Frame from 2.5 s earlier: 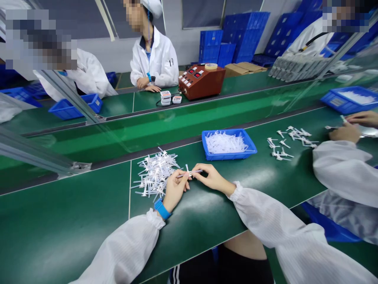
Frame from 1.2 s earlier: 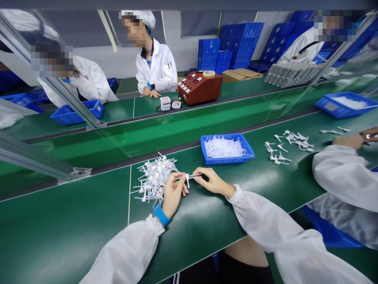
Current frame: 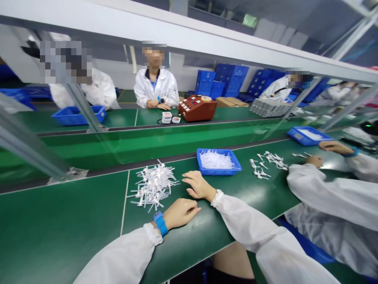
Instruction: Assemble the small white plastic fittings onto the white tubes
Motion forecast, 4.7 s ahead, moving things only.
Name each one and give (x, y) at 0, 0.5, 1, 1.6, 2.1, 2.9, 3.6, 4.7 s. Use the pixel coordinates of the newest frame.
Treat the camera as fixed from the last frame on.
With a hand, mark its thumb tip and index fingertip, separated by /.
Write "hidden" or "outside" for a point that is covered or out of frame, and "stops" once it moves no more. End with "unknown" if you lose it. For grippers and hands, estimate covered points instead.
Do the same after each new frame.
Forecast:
white plastic fitting with tube stem: hidden hidden (247, 173) (224, 173) (194, 182) (196, 181) (197, 181) (186, 176)
thin white tube: hidden hidden hidden hidden hidden hidden (204, 157) (191, 178)
left hand: (200, 209)/(192, 217) (202, 205)/(194, 213) (207, 205)/(199, 212) (205, 196)/(206, 192) (197, 185)/(197, 183) (199, 186)/(198, 189) (200, 186)/(200, 190) (190, 179)/(190, 181)
right hand: (187, 189)/(183, 181) (254, 170)/(257, 167) (247, 172)/(246, 173) (227, 176)/(224, 174) (195, 176)/(191, 175) (206, 162)/(203, 158) (205, 157)/(203, 157) (194, 180)/(196, 180)

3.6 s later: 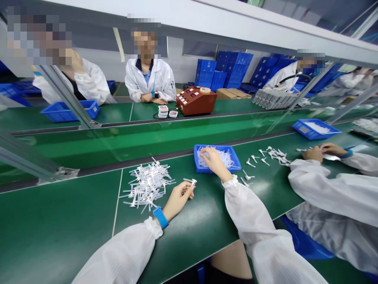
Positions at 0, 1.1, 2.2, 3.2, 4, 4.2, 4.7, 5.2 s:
white plastic fitting with tube stem: (193, 181) (180, 176) (184, 178) (187, 178) (185, 174) (185, 174) (187, 176) (187, 178)
thin white tube: (201, 155) (186, 178) (189, 175) (189, 177) (188, 177) (188, 177) (190, 179) (190, 180)
left hand: (195, 187)/(195, 190) (185, 179)/(185, 181) (190, 182)/(189, 183) (190, 183)/(189, 183) (186, 180)/(187, 178) (186, 180)/(187, 178) (187, 183)/(190, 180) (187, 180)/(188, 181)
right hand: (202, 154)/(200, 154) (188, 181)/(190, 180) (190, 177)/(191, 175) (190, 176)/(190, 176) (188, 181)/(187, 181) (188, 181)/(187, 181) (189, 183)/(190, 183) (189, 184)/(189, 184)

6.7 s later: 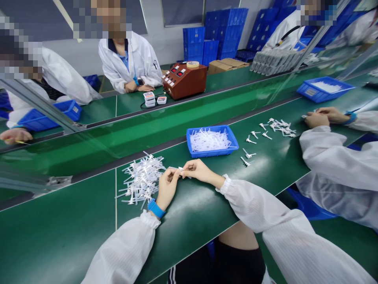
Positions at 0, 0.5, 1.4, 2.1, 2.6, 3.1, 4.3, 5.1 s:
white plastic fitting with tube stem: (180, 170) (178, 170) (179, 169) (180, 170) (180, 170) (178, 169) (178, 169) (180, 159)
thin white tube: (184, 170) (182, 170) (182, 170) (183, 170) (183, 171) (182, 170) (182, 169) (183, 163)
left hand: (180, 171)/(181, 174) (178, 170)/(179, 174) (178, 170)/(179, 173) (180, 171)/(181, 174) (180, 171)/(181, 175) (177, 170)/(178, 173) (177, 169)/(178, 173) (171, 170)/(178, 175)
right hand: (180, 175)/(183, 175) (180, 175)/(184, 174) (180, 174)/(186, 175) (181, 174)/(185, 175) (180, 174)/(184, 175) (181, 171)/(181, 174) (180, 170)/(181, 173) (182, 166)/(183, 168)

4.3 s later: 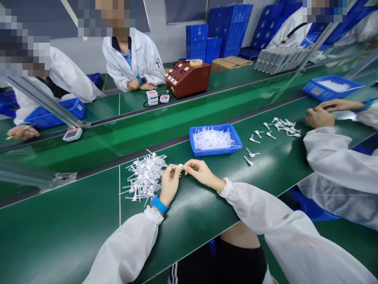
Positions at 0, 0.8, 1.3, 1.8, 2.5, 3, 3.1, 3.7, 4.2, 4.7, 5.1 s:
white plastic fitting with tube stem: (181, 167) (183, 157) hidden hidden hidden hidden hidden hidden hidden hidden hidden
white plastic fitting with tube stem: (249, 162) (249, 162) (249, 162) (249, 162) (232, 171) (186, 171) (181, 171) (183, 175) (183, 170) stops
left hand: (180, 167)/(181, 171) (174, 168)/(181, 173) (204, 204)/(198, 211) (206, 204)/(199, 210) (201, 187)/(199, 194) (179, 170)/(189, 174) (175, 168)/(187, 173) (184, 171)/(186, 171) (184, 173)/(183, 172) stops
right hand: (183, 168)/(184, 171) (185, 164)/(186, 167) (152, 170)/(152, 167) (192, 174)/(188, 174) (235, 174)/(229, 169) (197, 175)/(187, 174) (187, 180)/(179, 178) (188, 175)/(178, 174) (201, 143)/(197, 139) (204, 135)/(202, 134) (199, 136)/(201, 134)

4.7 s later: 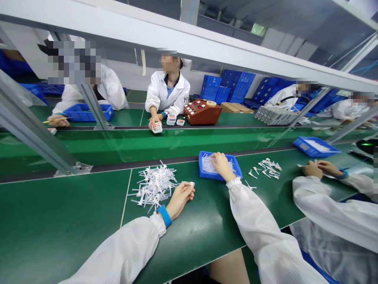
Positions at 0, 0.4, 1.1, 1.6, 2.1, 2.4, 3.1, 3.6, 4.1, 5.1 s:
thin white tube: hidden hidden (205, 163) (195, 181) stops
right hand: (213, 160)/(211, 158) (209, 159)/(210, 158) (205, 164)/(204, 165) (194, 182)/(193, 183) (195, 183)/(192, 182) (196, 182)/(195, 182) (197, 181)/(196, 180) (197, 181)/(196, 180) (196, 180)/(195, 180) (196, 183)/(195, 184)

